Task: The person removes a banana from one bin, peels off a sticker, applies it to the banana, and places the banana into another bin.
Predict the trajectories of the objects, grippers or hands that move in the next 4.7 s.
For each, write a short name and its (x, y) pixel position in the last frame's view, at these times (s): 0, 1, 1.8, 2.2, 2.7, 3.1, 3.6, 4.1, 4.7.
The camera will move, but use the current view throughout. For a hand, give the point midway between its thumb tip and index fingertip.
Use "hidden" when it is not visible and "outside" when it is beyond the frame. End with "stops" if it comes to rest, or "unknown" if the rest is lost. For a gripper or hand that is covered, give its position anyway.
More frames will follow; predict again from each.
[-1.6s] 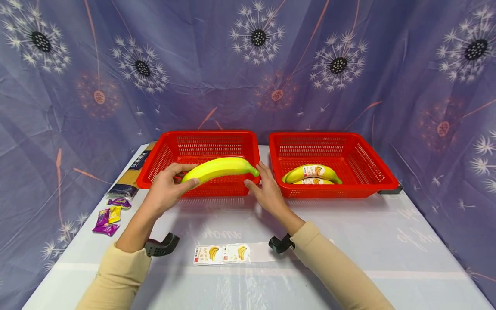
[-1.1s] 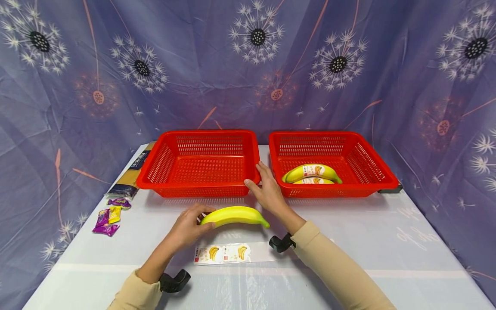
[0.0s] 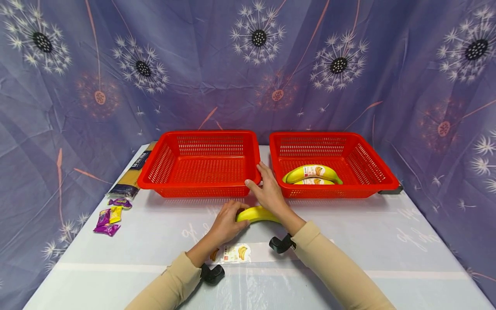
white sticker with banana picture: (236, 253) (236, 253) (236, 253) (236, 253) (236, 254) (235, 255) (242, 251) (261, 230) (265, 222)
left hand: (249, 217) (219, 248) (218, 259) (218, 259) (217, 260) (218, 260) (218, 259) (239, 237) (256, 223)
right hand: (251, 174) (247, 240) (239, 254) (239, 258) (243, 253) (244, 257) (251, 254) (271, 235) (275, 225)

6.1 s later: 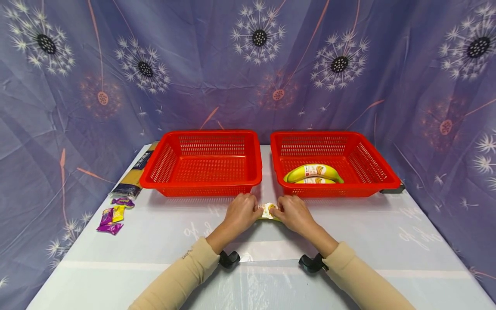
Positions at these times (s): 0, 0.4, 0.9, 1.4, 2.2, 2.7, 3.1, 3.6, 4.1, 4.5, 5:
left hand: (257, 212) (257, 210) (262, 213) (260, 213) (264, 213) (255, 215) (255, 215) (245, 216) stops
right hand: (278, 214) (279, 212) (271, 214) (267, 215) (275, 215) (267, 215) (271, 214) (270, 214) (286, 214) (328, 196) (343, 185)

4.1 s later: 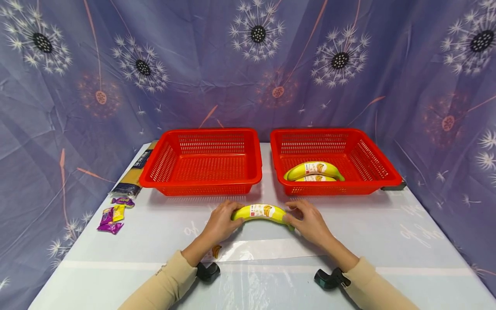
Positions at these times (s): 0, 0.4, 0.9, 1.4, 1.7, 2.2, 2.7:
yellow banana: (263, 212) (263, 212) (263, 212) (277, 195) (304, 167) (331, 160) hidden
white sticker with banana picture: (262, 211) (262, 211) (262, 211) (275, 194) (299, 166) (327, 158) hidden
left hand: (244, 216) (243, 216) (243, 216) (255, 202) (279, 176) (307, 165) unknown
right hand: (287, 212) (328, 194) (344, 183) stops

